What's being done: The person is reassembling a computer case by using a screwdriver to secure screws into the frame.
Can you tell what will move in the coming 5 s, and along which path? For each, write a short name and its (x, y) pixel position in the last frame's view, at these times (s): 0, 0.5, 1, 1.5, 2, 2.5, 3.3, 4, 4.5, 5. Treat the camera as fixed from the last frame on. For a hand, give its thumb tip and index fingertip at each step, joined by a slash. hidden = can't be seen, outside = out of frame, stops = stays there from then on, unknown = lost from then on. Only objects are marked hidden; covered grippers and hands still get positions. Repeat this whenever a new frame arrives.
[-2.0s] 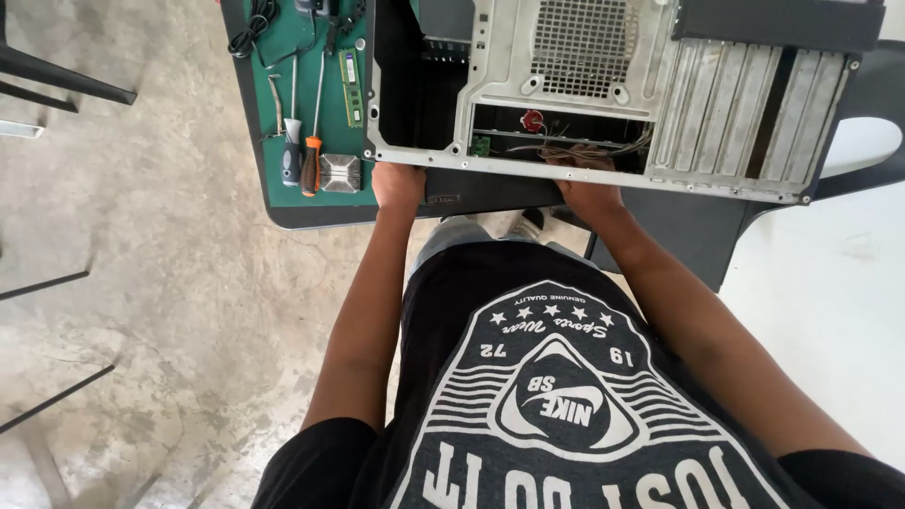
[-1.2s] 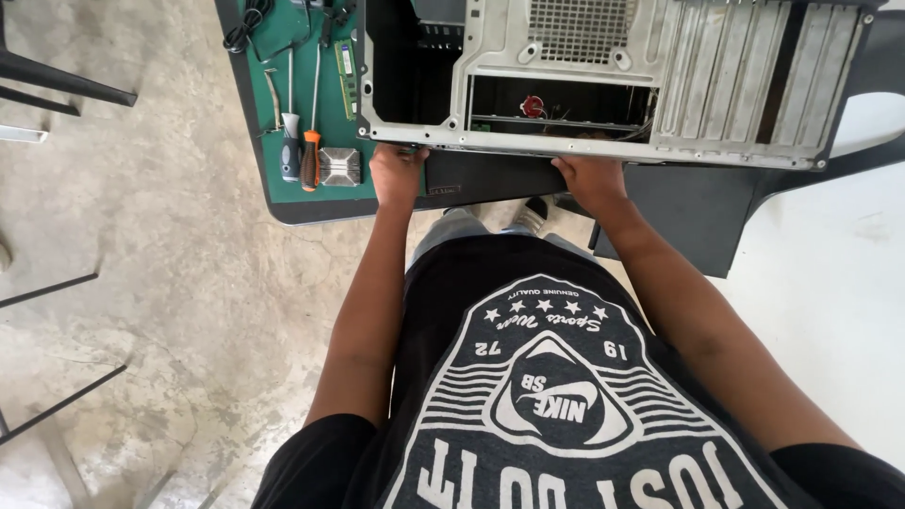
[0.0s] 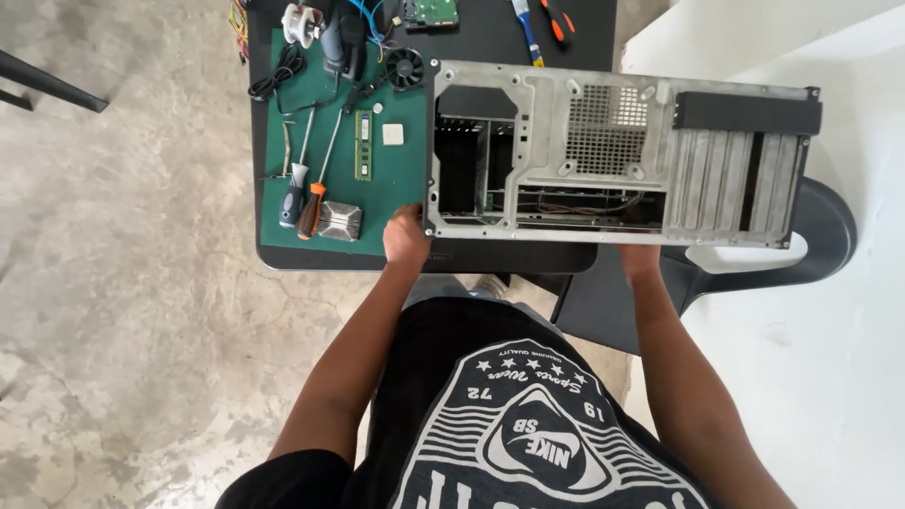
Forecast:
long screwdriver with orange and black handle: (553, 17) (553, 17) (553, 17) (553, 17) (550, 12) outside outside outside outside outside
left hand: (430, 217)/(426, 214) (419, 218)/(420, 202) (423, 211)/(416, 195) (427, 224)/(420, 206) (425, 225)/(418, 209) (427, 227)/(420, 212) (407, 205)/(409, 205) outside outside outside
right hand: (600, 226)/(616, 212) (645, 250)/(639, 237) outside outside (542, 14)/(555, 21) outside outside outside outside outside

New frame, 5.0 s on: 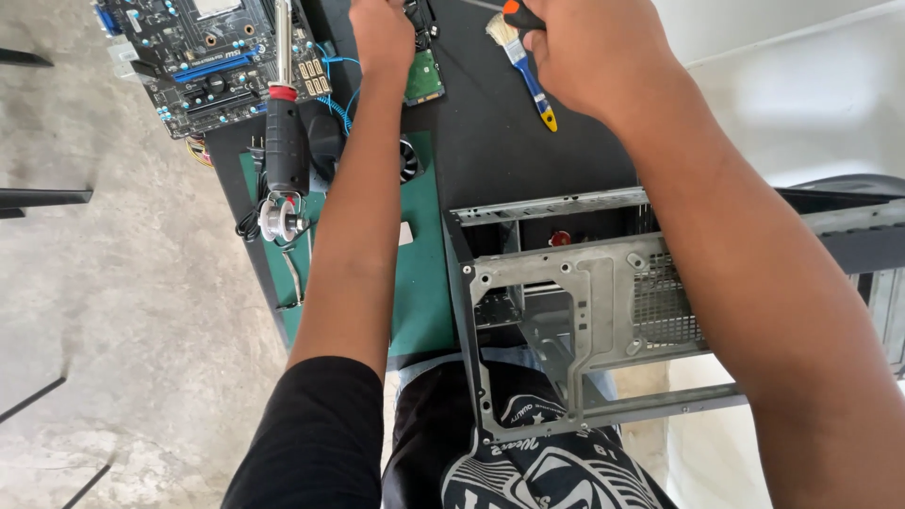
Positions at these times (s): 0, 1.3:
right hand: (538, 37)/(541, 29) (547, 31)/(560, 50)

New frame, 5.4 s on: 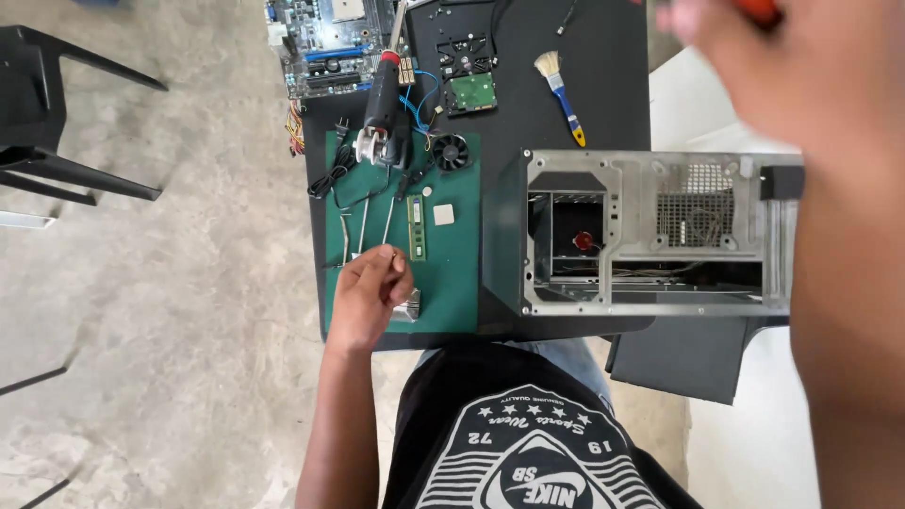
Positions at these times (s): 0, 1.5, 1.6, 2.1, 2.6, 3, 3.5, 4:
long screwdriver with orange and black handle: (749, 9) (583, 396) (582, 398) (584, 394) (584, 399) (587, 400) (590, 389) (586, 379)
left hand: (386, 249)/(398, 273) (463, 296)/(475, 303) (464, 297)/(476, 304) (474, 299)/(486, 309) (473, 296)/(487, 307) (472, 295)/(486, 307) (469, 290)/(486, 299) (467, 292)/(478, 301)
right hand: (706, 48)/(686, 36) (600, 428)/(594, 400) (600, 427)/(593, 400) (600, 424)/(593, 397) (599, 427)/(593, 401) (603, 429)/(596, 403) (602, 417)/(600, 390) (604, 406)/(596, 385)

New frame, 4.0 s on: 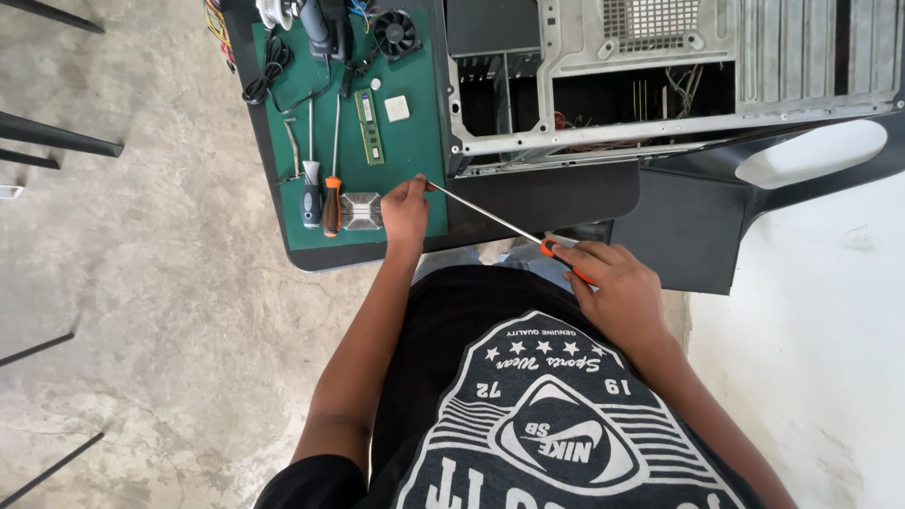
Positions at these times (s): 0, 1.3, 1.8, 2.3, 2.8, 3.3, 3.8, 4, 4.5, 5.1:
long screwdriver with orange and black handle: (549, 247) (541, 240) (543, 249) (558, 239) (561, 238) (562, 239) (566, 235) (569, 230) (578, 216) (583, 219)
small metal screw: (427, 182) (430, 176) (438, 183) (446, 190) (453, 189) (452, 189) (454, 193) (455, 195) (454, 188) (449, 196)
left hand: (423, 180)/(436, 189) (419, 177)/(438, 184) (437, 182)/(451, 193) (438, 183)/(451, 193) (447, 191)/(456, 192) (444, 193)/(454, 190) (445, 196)/(454, 191) (445, 198)/(453, 193) (446, 191)/(453, 189) (442, 195)/(451, 201)
right hand: (570, 273)/(559, 252) (558, 266)/(552, 237) (561, 268)/(553, 249) (573, 260)/(566, 240) (577, 260)/(571, 240) (579, 260)/(572, 239) (582, 255)/(576, 232) (589, 249)/(578, 229) (603, 234)/(590, 211) (611, 236)/(596, 214)

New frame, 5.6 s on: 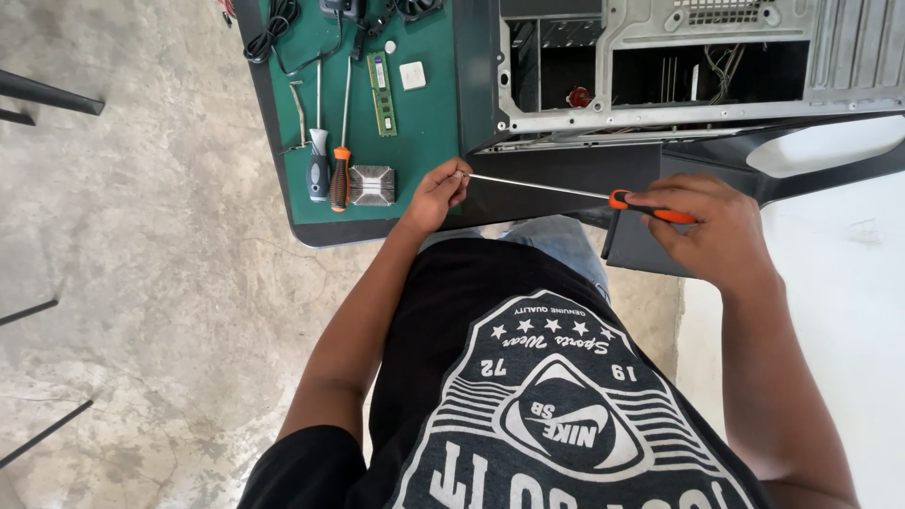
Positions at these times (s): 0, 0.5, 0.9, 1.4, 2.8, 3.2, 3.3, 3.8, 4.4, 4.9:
long screwdriver with orange and black handle: (618, 199) (614, 199) (598, 196) (545, 190) (545, 155) (541, 155) (540, 155) (526, 156) (517, 153) (514, 154)
left hand: (461, 172)/(464, 186) (463, 172)/(474, 178) (467, 172)/(480, 171) (472, 164)/(482, 164) (495, 179)/(501, 148) (495, 175)/(499, 146) (496, 175)/(500, 147) (489, 172)/(495, 147) (509, 155)/(511, 141) (502, 156)/(505, 132)
right hand: (655, 217)/(631, 198) (648, 217)/(627, 194) (627, 216)/(616, 192) (551, 202)/(567, 172) (546, 165)/(573, 133) (541, 165)/(570, 133) (540, 163)/(570, 131) (521, 165)/(555, 140) (486, 178)/(522, 132) (486, 175)/(543, 156)

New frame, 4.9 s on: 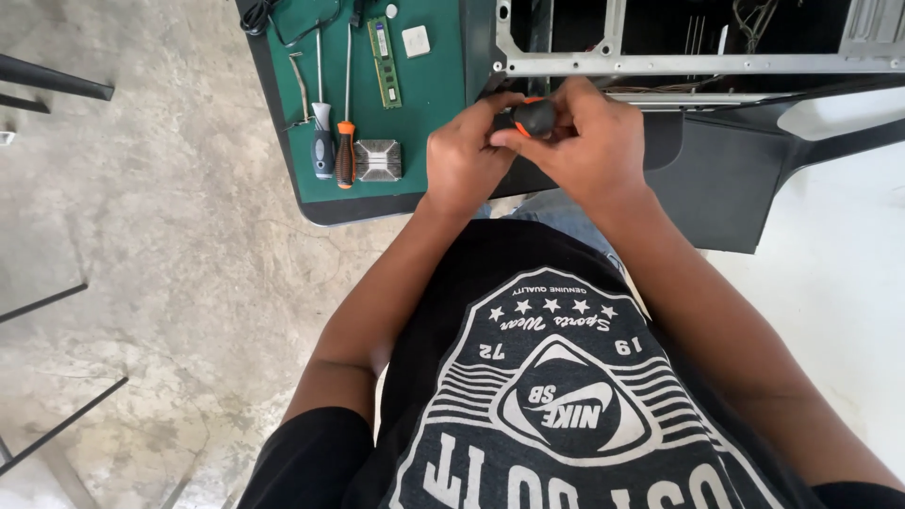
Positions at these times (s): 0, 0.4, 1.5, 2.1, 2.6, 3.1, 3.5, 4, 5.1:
long screwdriver with orange and black handle: (526, 120) (535, 116) (527, 96) (524, 92) (538, 87) (538, 97) (522, 94) stops
left hand: (513, 124)/(516, 97) (530, 138)/(531, 89) (523, 114)/(515, 77) (514, 117)/(516, 83) (515, 115)/(521, 73) (523, 110)/(536, 83) (504, 106)/(512, 84) (506, 105)/(516, 84) (500, 113)/(508, 81)
right hand: (496, 144)/(557, 121) (518, 142)/(549, 95) (519, 119)/(538, 74) (494, 128)/(548, 86) (508, 118)/(534, 75) (516, 113)/(530, 72) (478, 137)/(546, 100) (491, 113)/(552, 102) (494, 111)/(541, 91)

